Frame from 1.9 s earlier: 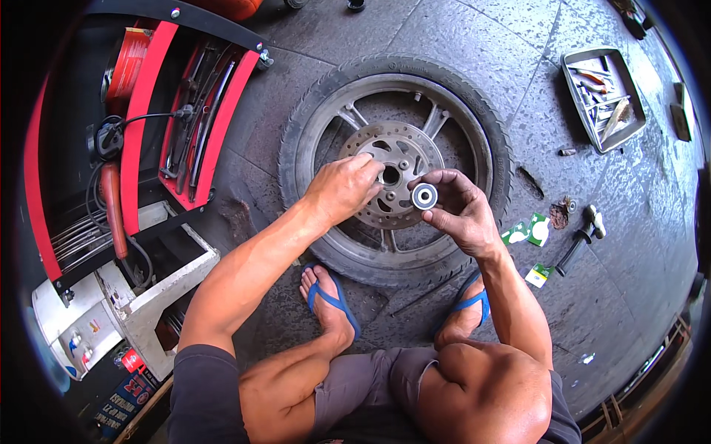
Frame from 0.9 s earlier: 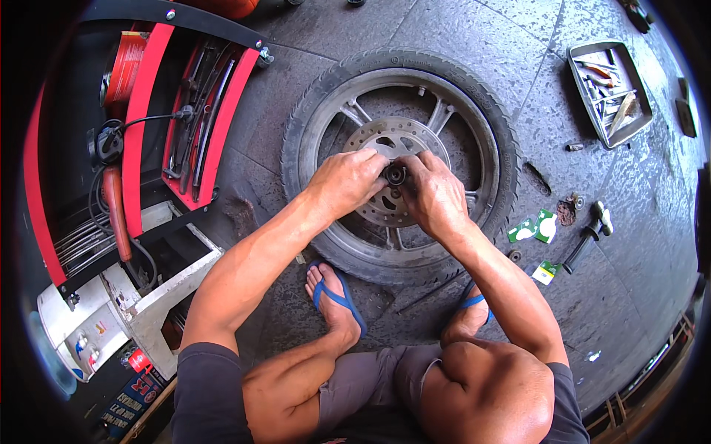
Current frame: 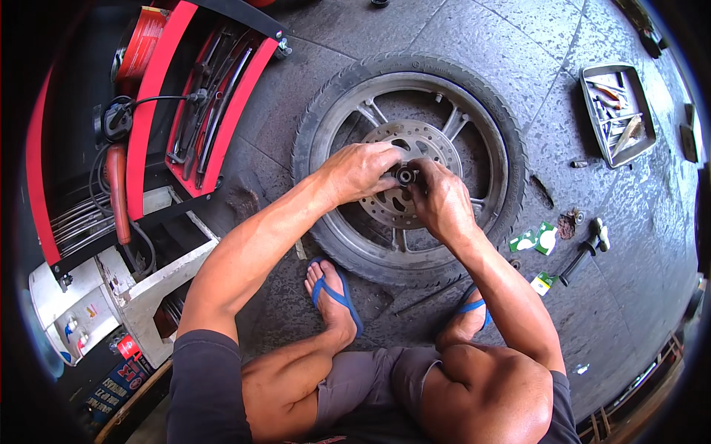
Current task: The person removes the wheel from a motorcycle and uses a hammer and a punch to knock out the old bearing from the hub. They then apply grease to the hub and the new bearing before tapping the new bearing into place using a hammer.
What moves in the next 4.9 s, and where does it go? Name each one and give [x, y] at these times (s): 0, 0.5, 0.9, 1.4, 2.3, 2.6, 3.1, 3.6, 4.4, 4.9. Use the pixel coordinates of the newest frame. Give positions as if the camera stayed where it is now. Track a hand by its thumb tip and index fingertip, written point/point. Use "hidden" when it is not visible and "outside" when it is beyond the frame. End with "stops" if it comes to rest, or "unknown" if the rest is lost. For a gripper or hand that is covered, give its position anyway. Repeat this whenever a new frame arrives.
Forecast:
ball-peen hammer with black handle: [588, 246] [588, 246] [588, 246] [590, 239] [427, 207] [420, 201] [412, 204] [406, 205] [402, 206] [410, 199]
left hand: [397, 178]/[402, 157] [400, 180]/[408, 158] [389, 183]/[391, 162] [405, 182]/[404, 160] [409, 178]/[408, 159] [412, 179]/[403, 146] [354, 164]/[349, 157] [328, 227]/[325, 224] [404, 272]/[398, 263] [427, 310]/[430, 288]
right hand: [418, 181]/[416, 166] [421, 185]/[420, 169] [518, 197]/[534, 187] [568, 240]/[568, 240] [447, 216]/[462, 207] [442, 210]/[458, 200] [435, 209]/[455, 199] [436, 210]/[457, 201] [440, 214]/[452, 202] [442, 205]/[463, 195]

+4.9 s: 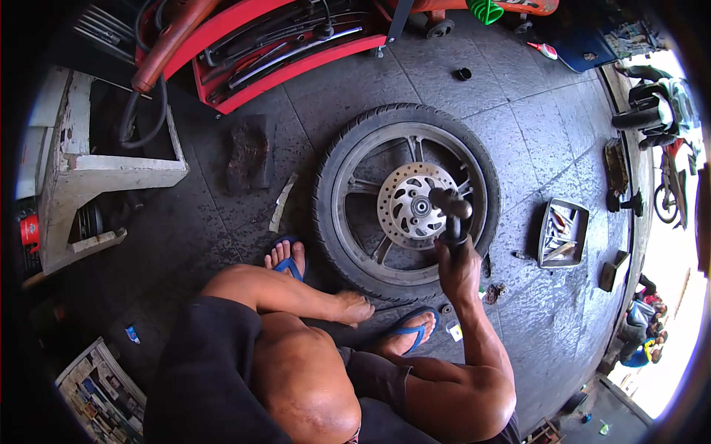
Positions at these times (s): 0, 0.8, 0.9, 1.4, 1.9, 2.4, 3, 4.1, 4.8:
ball-peen hammer with black handle: [453, 224] [448, 226] [438, 231] [446, 223] [500, 232] [536, 261] [555, 255] [596, 248] [618, 305]
long steel punch rod: [389, 310] [373, 315] [361, 299] [343, 199] [430, 192] [445, 201] [430, 194] [431, 195] [440, 203]
left hand: [357, 324]/[366, 306] [345, 320]/[359, 312] [353, 307]/[362, 300] [378, 213]/[380, 203] [434, 204]/[435, 195] [438, 207]/[439, 199] [425, 201]/[426, 195] [427, 202]/[426, 195] [437, 209]/[439, 199]
right hand: [439, 240]/[452, 239] [436, 241]/[449, 238] [431, 244]/[443, 240] [431, 237]/[445, 236] [482, 248]/[491, 246] [510, 279]/[521, 273] [520, 274]/[534, 272] [554, 269]/[560, 263] [546, 312]/[569, 294]

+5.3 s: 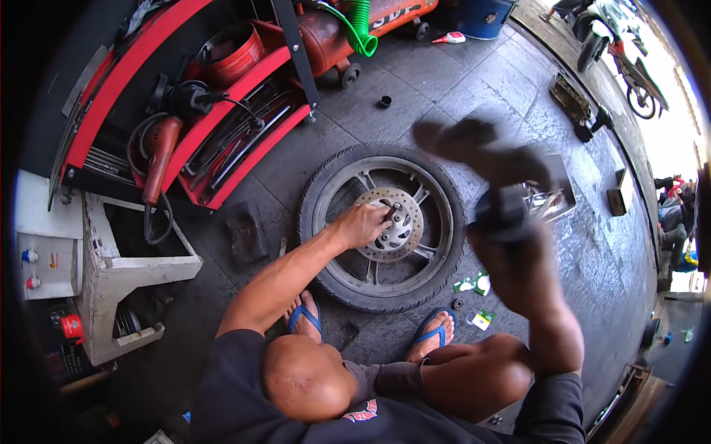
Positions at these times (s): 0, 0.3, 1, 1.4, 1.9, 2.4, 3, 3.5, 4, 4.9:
ball-peen hammer with black handle: [502, 189] [509, 172] [448, 212] [556, 197] [519, 206] [462, 214] [450, 207] [477, 186] [483, 174] [467, 187]
long steel punch rod: [391, 213] [397, 213] [405, 213] [404, 215] [394, 215] [409, 212] [402, 215] [393, 218] [402, 213] [401, 212]
left hand: [395, 218]/[389, 216] [397, 220]/[395, 216] [401, 221]/[398, 216] [402, 221]/[405, 211] [397, 220]/[392, 217] [405, 214]/[403, 208] [402, 227]/[408, 215] [393, 216]/[388, 211] [402, 223]/[403, 215] [399, 222]/[397, 216]
right hand: [467, 236]/[480, 221] [480, 223]/[492, 204] [455, 242]/[462, 229] [486, 234]/[490, 221] [471, 245]/[478, 223] [464, 237]/[475, 232] [457, 239]/[468, 228] [475, 223]/[481, 214] [479, 218]/[487, 207] [462, 225]/[470, 215]

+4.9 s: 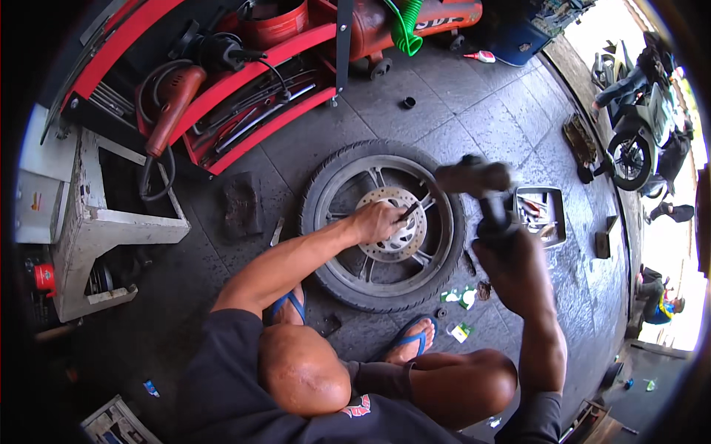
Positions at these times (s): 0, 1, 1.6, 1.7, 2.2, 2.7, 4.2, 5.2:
round metal ball bearing: hidden hidden hidden hidden [391, 222] [391, 222] [377, 232] hidden
ball-peen hammer with black handle: [491, 203] [573, 182] [471, 222] [466, 230] [487, 320] [499, 323] stops
long steel punch rod: [407, 212] [403, 212] [409, 212] [396, 206] [231, 239] hidden [269, 271] hidden
left hand: [404, 221]/[402, 215] [404, 221]/[406, 213] [402, 220]/[400, 213] [399, 215]/[391, 215] [242, 260]/[233, 265] [297, 251]/[295, 246] [297, 159]/[297, 172] [300, 207]/[307, 208]
right hand: [482, 239]/[490, 231] [522, 233]/[533, 218] [471, 247]/[483, 241] [464, 256]/[474, 253] [420, 400]/[414, 375] [475, 290]/[494, 283] [473, 220]/[478, 227] [494, 252]/[511, 250]

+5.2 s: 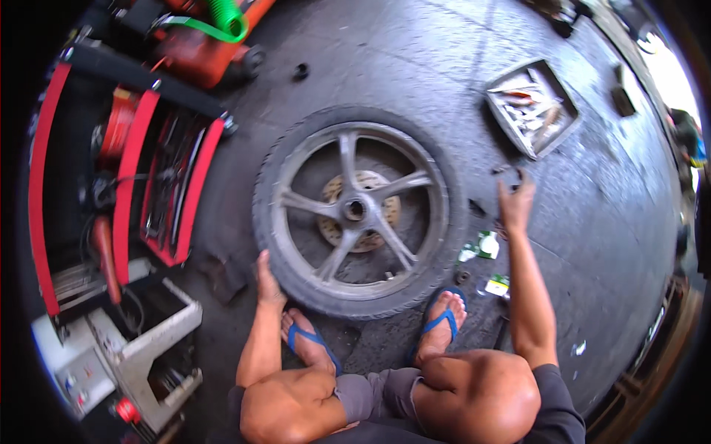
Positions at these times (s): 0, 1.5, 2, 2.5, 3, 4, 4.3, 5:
short metal spacer sleeve: [499, 170] [366, 216] hidden hidden hidden hidden hidden hidden
left hand: [263, 249]/[276, 241] [283, 254]/[282, 260] [278, 261]/[278, 266] [277, 271]/[279, 273] [263, 293]/[263, 292] [250, 263]/[255, 269] [290, 274]/[304, 282] [305, 287]/[312, 290]
right hand: [500, 178]/[520, 165] [374, 224]/[367, 208] [379, 219]/[372, 198] [370, 237]/[365, 211] [381, 226]/[374, 213] [297, 284]/[308, 288] [305, 279]/[316, 286] [319, 298]/[321, 289]

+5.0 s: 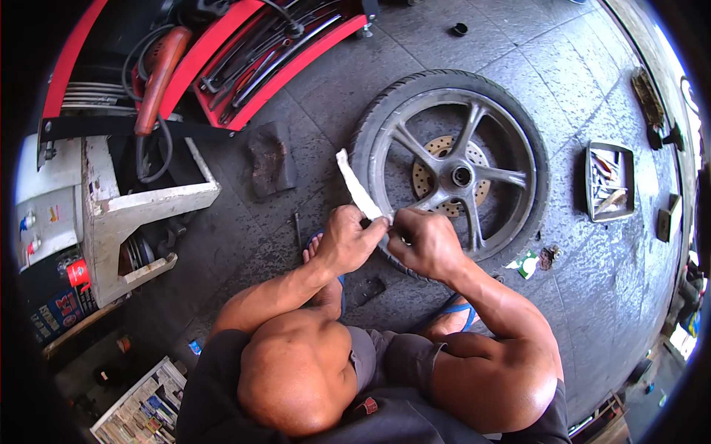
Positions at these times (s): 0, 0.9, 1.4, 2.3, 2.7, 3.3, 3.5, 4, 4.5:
thin silvery metal strip: [358, 191] [270, 148] hidden hidden hidden hidden hidden hidden hidden
small silvery shim piece: hidden hidden hidden [435, 207] [450, 226] [434, 230] [425, 199] [433, 177] [434, 176]
left hand: [384, 217]/[385, 223] [312, 171]/[322, 178] unknown
right hand: [396, 235]/[400, 227] [428, 223]/[433, 224] [523, 192]/[521, 194] [441, 205]/[439, 219] [456, 224]/[445, 232] [467, 257]/[465, 249] [543, 258]/[552, 254] [557, 257]/[562, 245] [556, 279]/[563, 249]

